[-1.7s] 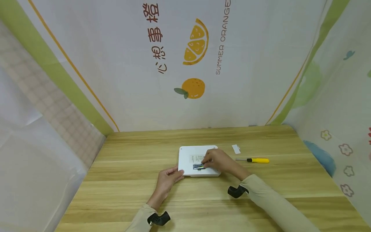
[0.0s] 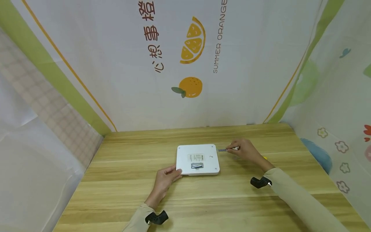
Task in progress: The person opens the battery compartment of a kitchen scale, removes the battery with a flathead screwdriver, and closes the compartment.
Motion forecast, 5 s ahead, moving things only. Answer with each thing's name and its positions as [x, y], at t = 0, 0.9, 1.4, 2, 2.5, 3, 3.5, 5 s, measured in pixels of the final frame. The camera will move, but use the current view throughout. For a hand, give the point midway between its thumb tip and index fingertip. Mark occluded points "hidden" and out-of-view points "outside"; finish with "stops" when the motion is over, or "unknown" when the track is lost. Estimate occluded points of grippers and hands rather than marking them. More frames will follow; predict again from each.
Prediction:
small dark battery: [197, 166] [197, 166] [197, 166] [197, 166] [194, 166] [195, 166] [195, 165] [223, 153]
right hand: [224, 151] [224, 155] [225, 152] [202, 158] [194, 167] [194, 168] [194, 167] [223, 155]

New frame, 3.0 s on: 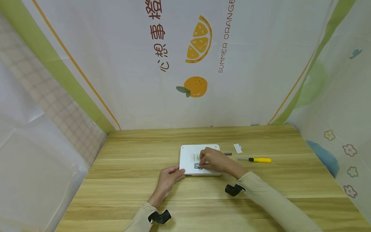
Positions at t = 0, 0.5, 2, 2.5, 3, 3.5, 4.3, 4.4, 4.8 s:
small dark battery: [198, 166] [198, 166] [227, 154] [227, 157] stops
right hand: [197, 168] [197, 167] [227, 156] [227, 158] [226, 160] [232, 151] [239, 151] [238, 151] [238, 145]

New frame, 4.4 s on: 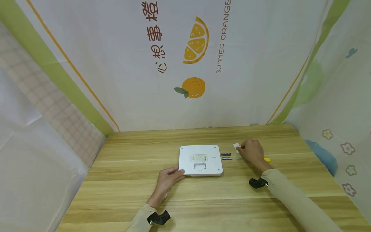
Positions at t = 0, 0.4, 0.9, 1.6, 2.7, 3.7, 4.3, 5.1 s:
white battery cover: [237, 148] [237, 147] [240, 143] [234, 140] [199, 163] [198, 166] stops
right hand: [237, 151] [237, 145] [239, 140] [233, 141] [200, 162] [196, 171] [196, 170] [216, 158]

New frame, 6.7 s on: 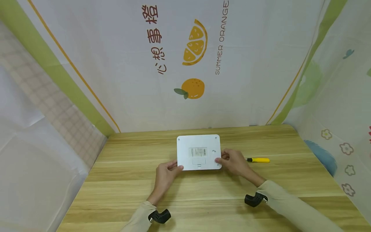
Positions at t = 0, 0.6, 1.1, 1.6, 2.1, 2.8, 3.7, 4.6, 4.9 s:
white kitchen scale: [199, 153] [199, 150] [200, 152] [201, 158] [201, 165] [202, 170] stops
right hand: [215, 159] [216, 156] [217, 158] [219, 159] [219, 163] [219, 163] [219, 165] [219, 165] [224, 167]

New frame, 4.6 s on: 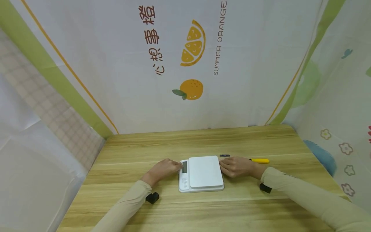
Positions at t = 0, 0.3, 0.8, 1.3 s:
right hand: [218, 166] [223, 169] [219, 190] [217, 188]

